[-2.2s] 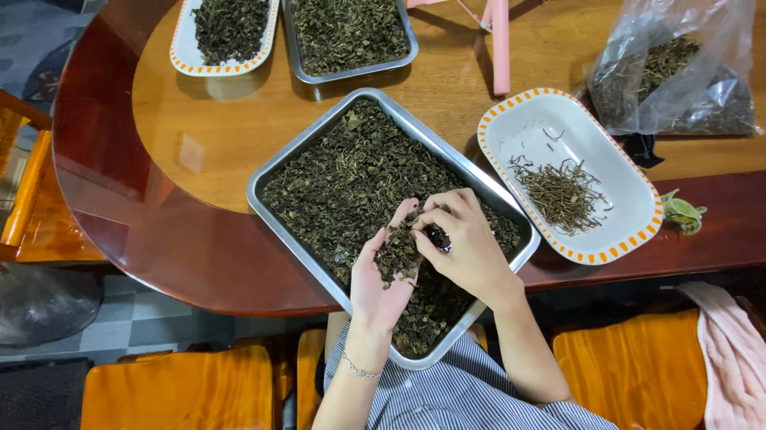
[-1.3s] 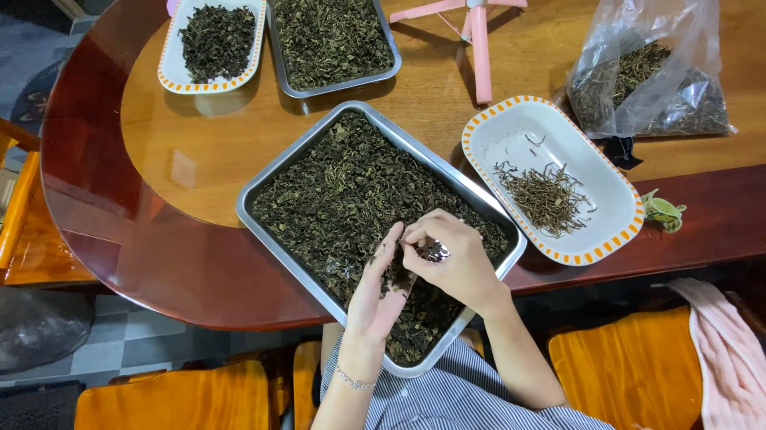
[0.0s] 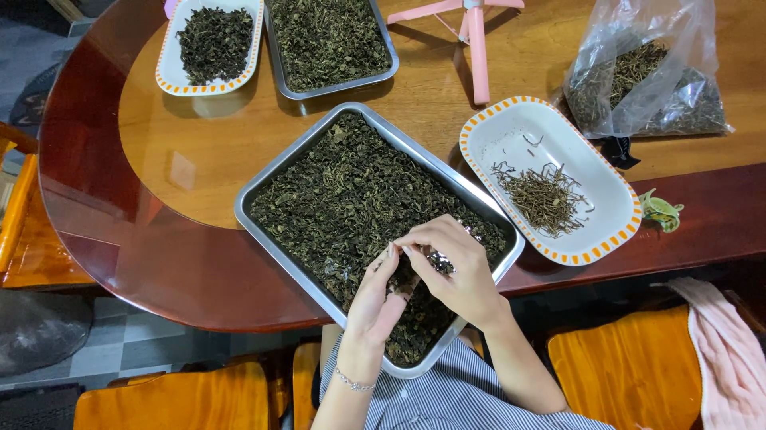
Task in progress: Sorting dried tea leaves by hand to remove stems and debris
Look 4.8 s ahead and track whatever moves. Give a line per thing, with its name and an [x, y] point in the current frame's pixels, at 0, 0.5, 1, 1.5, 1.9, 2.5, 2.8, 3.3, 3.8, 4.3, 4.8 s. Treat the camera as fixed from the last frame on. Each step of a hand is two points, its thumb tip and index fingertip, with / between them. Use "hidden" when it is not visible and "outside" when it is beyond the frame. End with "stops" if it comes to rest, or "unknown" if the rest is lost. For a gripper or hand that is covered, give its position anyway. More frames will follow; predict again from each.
large handful of dried tea leaves: hidden hidden hidden hidden hidden [348, 208] [361, 221] [360, 220] [370, 198] [375, 175] [379, 168]
left hand: [393, 250]/[413, 242] [392, 243]/[410, 225] [407, 246]/[398, 207] [401, 262]/[401, 213] [351, 222]/[323, 164] [353, 235]/[344, 193] [359, 242]/[362, 206] [362, 235]/[361, 210] [337, 170]/[352, 151] [343, 168]/[362, 147] [343, 164]/[362, 141]
right hand: [406, 243]/[398, 246] [519, 191]/[512, 183] [553, 190]/[548, 182] [430, 243]/[429, 236] [384, 217]/[384, 189] [349, 237]/[344, 183] [367, 244]/[363, 198] [377, 234]/[368, 214] [357, 159]/[355, 168] [392, 131]/[369, 143] [400, 126]/[377, 126]

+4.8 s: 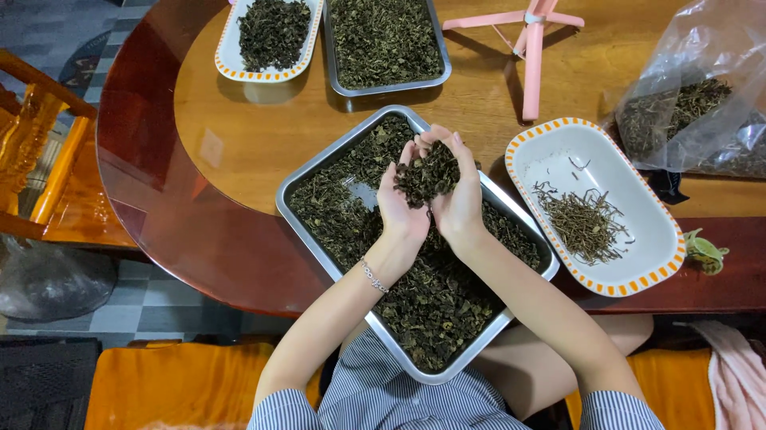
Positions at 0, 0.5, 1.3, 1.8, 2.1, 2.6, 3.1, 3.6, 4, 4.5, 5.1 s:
large handful of dried tea leaves: [427, 174] [436, 175] [425, 183] [416, 190] [416, 190] [415, 186] [419, 186] [420, 183] [420, 185] [426, 186] [431, 193]
left hand: [391, 165]/[411, 144] [403, 155]/[426, 143] [404, 155]/[428, 152] [401, 164]/[425, 165] [403, 152]/[429, 151] [401, 160]/[425, 151] [398, 161]/[420, 154] [399, 159]/[420, 145] [400, 160]/[422, 145] [409, 162]/[432, 147] [415, 163]/[435, 158]
right hand: [459, 136]/[435, 133] [498, 134]/[443, 121] [440, 164]/[435, 126] [426, 183]/[399, 146] [420, 173]/[394, 168] [427, 189]/[419, 187] [451, 170]/[428, 149] [449, 167]/[438, 159] [436, 180]/[434, 171] [435, 178]/[435, 169] [448, 169]/[449, 167]

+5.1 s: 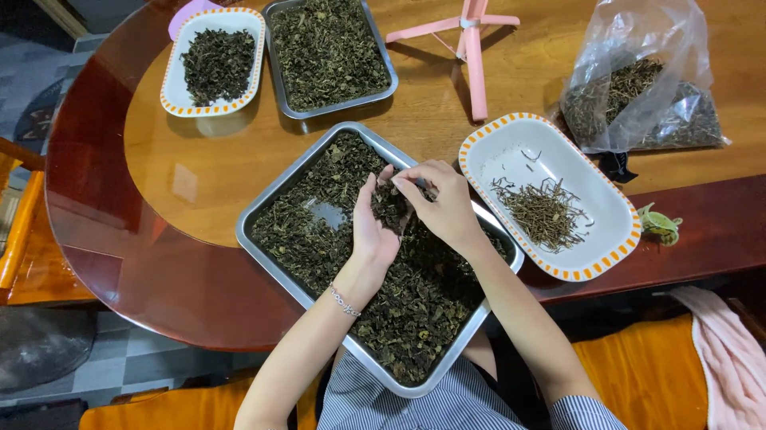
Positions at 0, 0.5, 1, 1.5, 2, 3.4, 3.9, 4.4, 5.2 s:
left hand: [369, 178]/[389, 170] [394, 172]/[411, 173] [401, 180]/[399, 175] [404, 179]/[407, 186] [396, 177]/[399, 191] [396, 172]/[392, 190] [393, 178]/[399, 186] [394, 174]/[398, 195] [396, 177]/[411, 189]
right hand: [398, 181]/[398, 179] [402, 177]/[403, 172] [405, 174]/[405, 171] [409, 169]/[407, 174] [405, 174]/[404, 173] stops

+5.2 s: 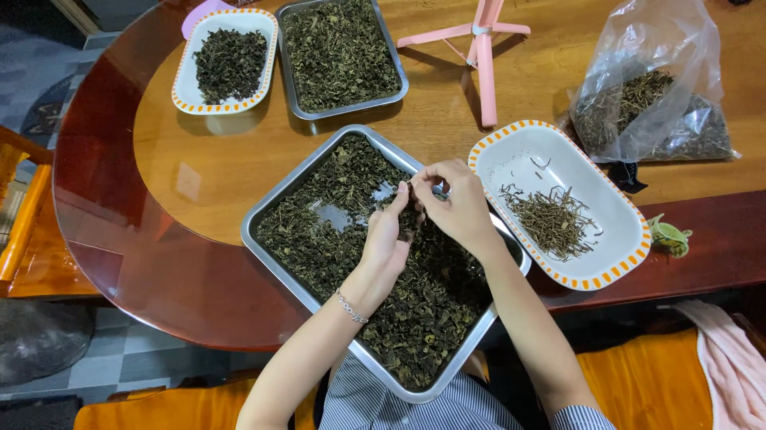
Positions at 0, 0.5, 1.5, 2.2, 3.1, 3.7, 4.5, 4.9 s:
large handful of dried tea leaves: [408, 220] [396, 242] [385, 253] [369, 249] [360, 230] [364, 231] [367, 246] hidden
left hand: [405, 181]/[419, 193] [406, 218]/[410, 208] [378, 224]/[398, 225] [363, 218]/[390, 205] [347, 206]/[383, 184] [350, 208]/[386, 187] [370, 225]/[380, 200] [381, 226]/[380, 215]
right hand: [415, 180]/[416, 182] [502, 177]/[504, 172] [388, 246]/[386, 232] [384, 251]/[378, 248] [383, 232]/[381, 222] [378, 233]/[379, 226] [381, 239]/[391, 234] [382, 244]/[392, 238]

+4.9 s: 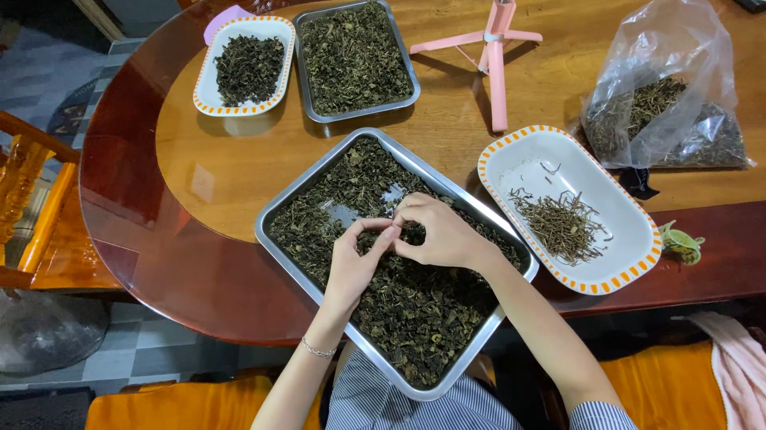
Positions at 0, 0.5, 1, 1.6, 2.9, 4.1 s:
left hand: [391, 225]/[391, 215] [385, 228]/[385, 237] [371, 225]/[374, 235] [376, 226]/[378, 239] [389, 243]/[390, 235] [367, 204]/[359, 196]
right hand: [393, 243]/[403, 238] [392, 234]/[403, 234] [388, 230]/[396, 231] [386, 236]/[392, 235] [442, 195]/[444, 196] [426, 212]/[417, 195]

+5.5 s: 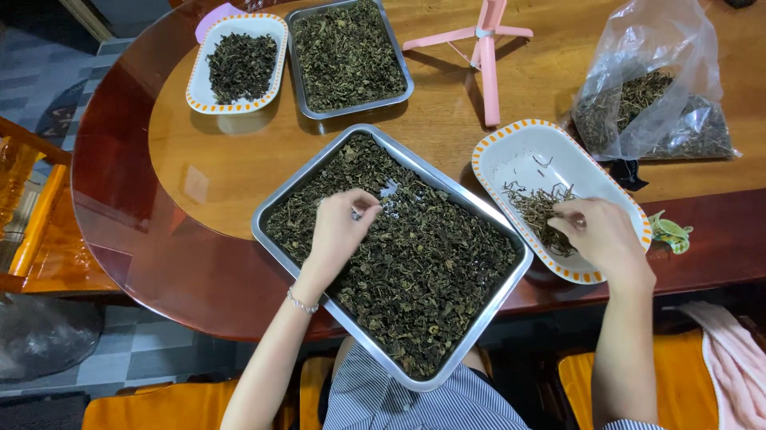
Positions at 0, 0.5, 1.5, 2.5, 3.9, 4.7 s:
left hand: [378, 208]/[381, 206] [419, 240]/[427, 237] [416, 242]/[410, 204] [406, 255]/[404, 233] [404, 251]/[404, 234] [395, 248]/[395, 232]
right hand: [552, 223]/[553, 213] [428, 235]/[424, 230] [461, 219]/[457, 221] [449, 207]/[442, 203] [419, 218]/[422, 204] [403, 250]/[404, 235]

